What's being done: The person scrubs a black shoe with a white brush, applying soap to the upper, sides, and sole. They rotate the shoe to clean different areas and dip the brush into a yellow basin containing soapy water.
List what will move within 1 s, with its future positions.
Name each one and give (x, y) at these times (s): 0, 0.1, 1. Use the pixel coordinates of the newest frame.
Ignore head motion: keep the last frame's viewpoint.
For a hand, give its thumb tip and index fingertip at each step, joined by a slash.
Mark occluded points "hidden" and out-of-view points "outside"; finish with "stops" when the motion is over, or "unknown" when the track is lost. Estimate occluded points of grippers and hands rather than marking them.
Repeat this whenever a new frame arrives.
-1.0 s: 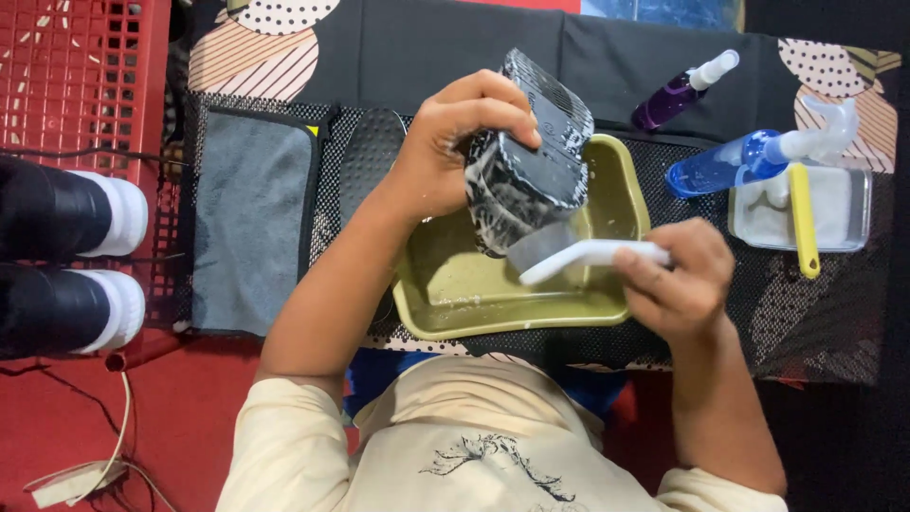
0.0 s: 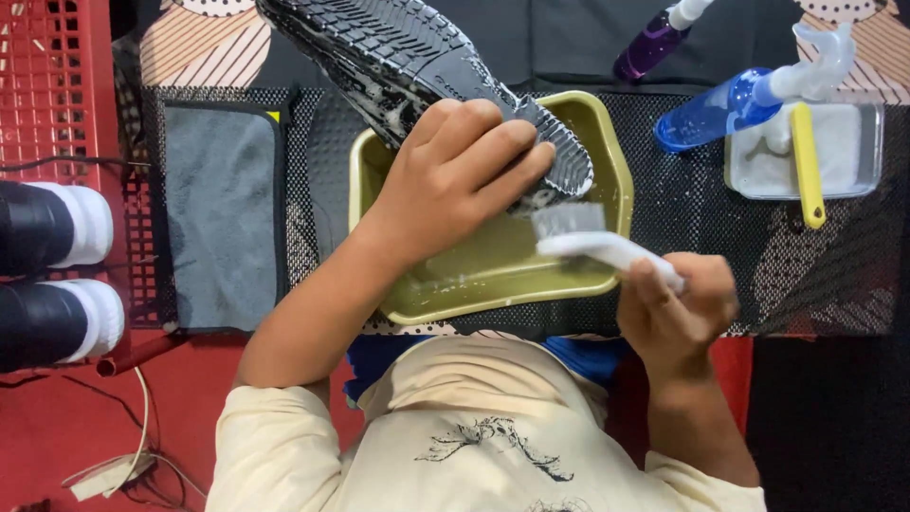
black shoe: (427, 88) (433, 84) (468, 137)
white scrub brush: (604, 246) (588, 238) (816, 194)
left hand: (529, 140)/(538, 150) (537, 141)/(539, 153) (559, 203)/(569, 198)
right hand: (636, 267)/(640, 266) (622, 261)/(612, 253) (793, 245)/(829, 215)

